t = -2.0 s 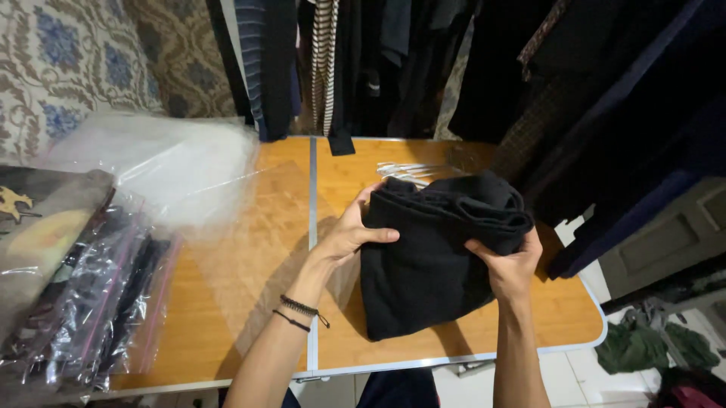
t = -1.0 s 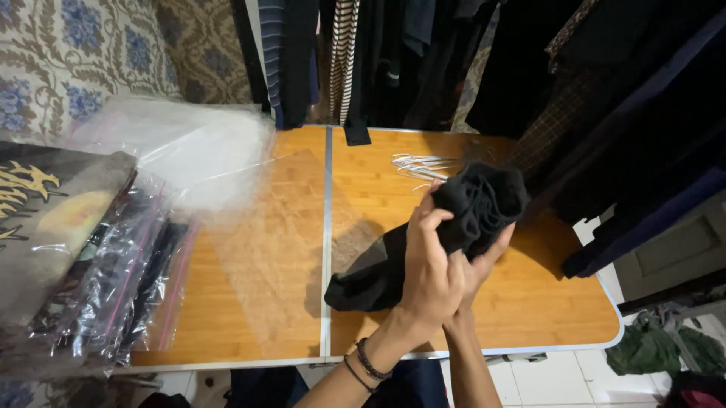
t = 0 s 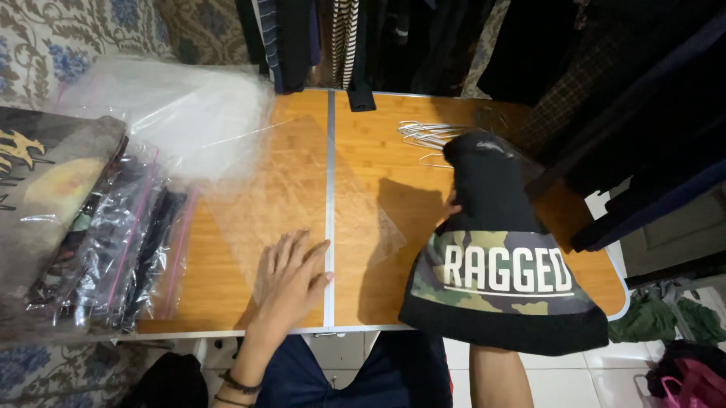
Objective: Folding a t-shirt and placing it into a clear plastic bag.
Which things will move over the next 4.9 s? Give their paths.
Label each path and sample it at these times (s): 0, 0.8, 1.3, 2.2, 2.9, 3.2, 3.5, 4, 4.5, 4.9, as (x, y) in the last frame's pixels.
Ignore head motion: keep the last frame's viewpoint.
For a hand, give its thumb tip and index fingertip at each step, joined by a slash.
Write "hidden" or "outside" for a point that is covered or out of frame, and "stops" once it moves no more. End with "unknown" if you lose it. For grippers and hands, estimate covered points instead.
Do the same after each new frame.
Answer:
black RAGGED t-shirt: (499, 261) (446, 318) (422, 326) (436, 271) (401, 248) (404, 247) (401, 241) (406, 233) (392, 234) (378, 237)
clear plastic bag: (301, 215) (306, 205) (381, 191) (450, 207) (375, 210) (374, 207) (384, 198) (386, 198) (366, 211) (364, 218)
left hand: (332, 274)/(328, 243) (332, 207)/(334, 200) (423, 251)/(429, 224) (404, 272)/(406, 249) (360, 271)/(341, 232) (414, 259)/(412, 235) (422, 288)/(432, 268) (376, 263)/(353, 238) (423, 290)/(407, 238) (429, 244)/(432, 242)
right hand: (484, 202)/(486, 202) (427, 229)/(419, 231) (417, 259)/(417, 249) (448, 204)/(464, 184) (387, 190)/(400, 164) (382, 190)/(394, 163) (380, 190)/(395, 161) (395, 177)/(409, 148) (365, 188)/(376, 157) (374, 201)/(366, 171)

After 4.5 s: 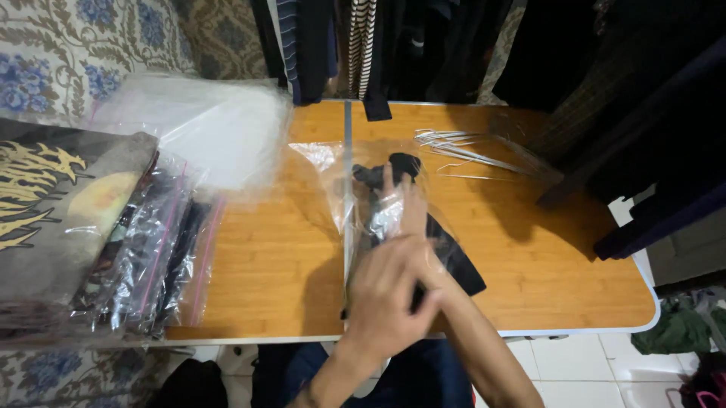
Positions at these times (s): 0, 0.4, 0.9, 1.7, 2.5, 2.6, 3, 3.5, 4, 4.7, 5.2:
black RAGGED t-shirt: (406, 238) (392, 242) (390, 242) (391, 231) (392, 239) (397, 239) (416, 258) (406, 248) (393, 224) (360, 232) (343, 261)
clear plastic bag: (383, 215) (374, 220) (385, 223) (385, 222) (387, 232) (391, 232) (406, 247) (403, 239) (389, 232) (360, 238) (346, 266)
left hand: (439, 292)/(423, 242) (444, 248)/(446, 246) (487, 296)/(490, 280) (398, 283)/(353, 238) (399, 291)/(361, 257) (398, 289)/(363, 257) (394, 287)/(374, 261) (379, 297)/(364, 264) (354, 289)/(343, 264) (324, 264)/(296, 231) (337, 220)/(312, 185)
right hand: (378, 193)/(389, 163) (388, 206)/(380, 177) (373, 191)/(382, 163) (361, 205)/(372, 172) (366, 232)/(373, 204) (373, 243)/(377, 222) (401, 303)/(398, 269) (419, 297)/(414, 258) (393, 265)/(398, 221) (398, 290)/(371, 265) (404, 317)/(367, 305)

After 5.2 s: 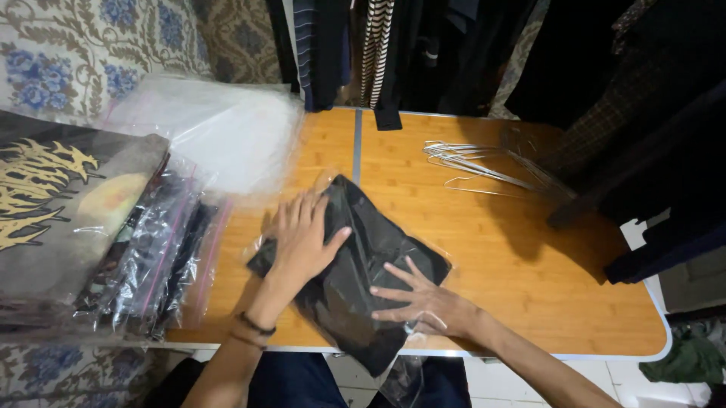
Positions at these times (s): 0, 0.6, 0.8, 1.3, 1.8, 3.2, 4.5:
black RAGGED t-shirt: (352, 272) (348, 276) (344, 260) (343, 260) (329, 231) (315, 225) (315, 221)
clear plastic bag: (354, 278) (352, 279) (350, 266) (345, 263) (331, 238) (321, 236) (317, 229)
left hand: (347, 230)/(323, 195) (364, 216)/(353, 187) (432, 336)/(436, 292) (462, 370)/(427, 315) (405, 324)/(396, 294) (447, 330)/(428, 287) (343, 247)/(326, 215)
right hand: (412, 332)/(374, 319) (418, 310)/(389, 266) (426, 311)/(397, 278) (421, 281)/(398, 251) (377, 272)/(355, 232) (348, 283)/(336, 242) (340, 248)/(345, 212)

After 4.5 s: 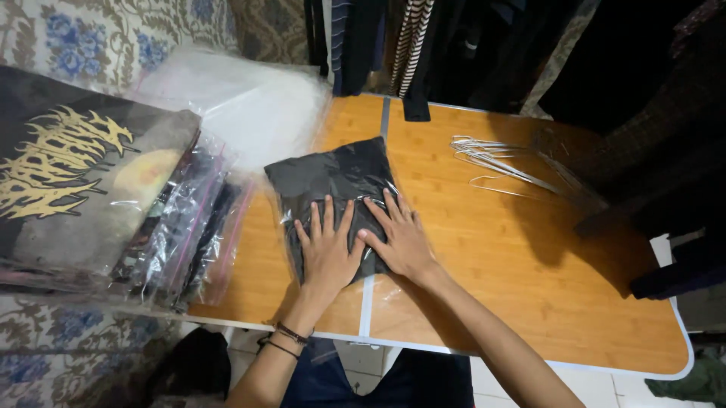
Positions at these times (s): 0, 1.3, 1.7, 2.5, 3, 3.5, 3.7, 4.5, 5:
black RAGGED t-shirt: (337, 206) (413, 207) (414, 207) (414, 207) (414, 207) (415, 212) stops
clear plastic bag: (339, 215) (412, 212) stops
left hand: (363, 236)/(349, 202) (360, 277)/(378, 270) (335, 284)/(355, 267) (331, 291)/(344, 274) (349, 249)/(344, 257) (347, 242)/(345, 246) (346, 236)/(345, 244) (343, 226)/(348, 230) (352, 230)/(344, 234)
right hand: (361, 237)/(368, 201) (433, 283)/(439, 271) (458, 301)/(452, 288) (469, 314)/(465, 301) (480, 271)/(473, 277) (484, 266)/(482, 268) (483, 265)/(491, 270) (485, 258)/(483, 259) (473, 258)/(477, 266)

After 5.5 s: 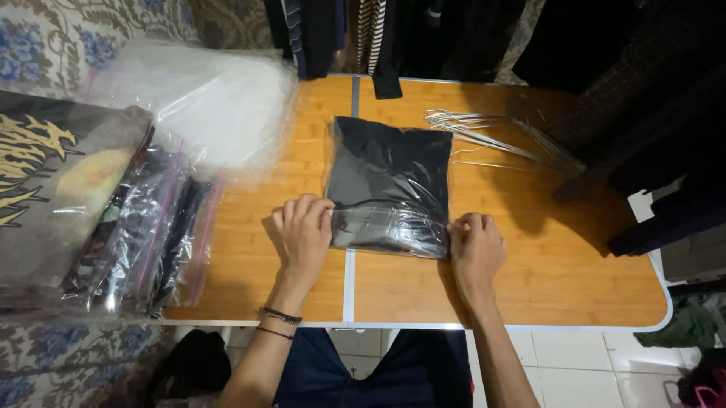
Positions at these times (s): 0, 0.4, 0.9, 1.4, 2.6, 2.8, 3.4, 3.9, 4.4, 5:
black RAGGED t-shirt: (390, 188) (392, 188) (390, 188) (393, 187) (393, 186) (394, 186) (393, 190) (394, 194) (435, 158) (396, 235)
clear plastic bag: (390, 188) (392, 188) (390, 188) (393, 187) (392, 186) (393, 186) (391, 188) (393, 194) (435, 156) (396, 233)
left hand: (330, 211)/(327, 207) (324, 209)/(323, 199) (378, 242)/(374, 223) (370, 241)/(369, 218) (376, 241)/(359, 214) (377, 241)/(343, 211) (363, 254)/(327, 209) (342, 231)/(337, 215) (341, 184)/(298, 140) (354, 217)/(337, 199)
right hand: (452, 222)/(459, 224) (463, 222)/(464, 225) (451, 228)/(459, 230) (379, 237)/(385, 222) (407, 240)/(457, 232) (406, 241)/(454, 237) (422, 237)/(450, 235) (376, 243)/(379, 210) (484, 174)/(485, 160) (449, 222)/(441, 218)

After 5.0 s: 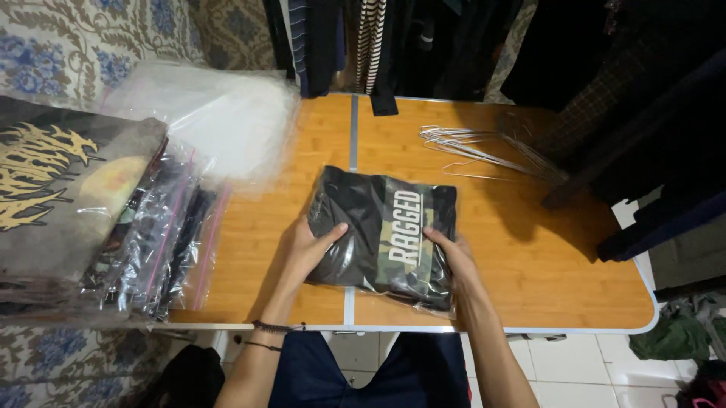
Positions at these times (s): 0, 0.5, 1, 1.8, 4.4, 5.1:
black RAGGED t-shirt: (383, 238) (338, 189) (12, 146) outside (31, 158) (31, 158)
clear plastic bag: (383, 238) (338, 189) (12, 146) outside (31, 158) (31, 158)
left hand: (343, 224)/(327, 208) (263, 189)/(226, 153) outside outside (408, 183)/(409, 174) outside
right hand: (433, 226)/(426, 224) (381, 202)/(391, 184) (99, 145)/(120, 129) (5, 192)/outside (458, 158)/(468, 135) outside

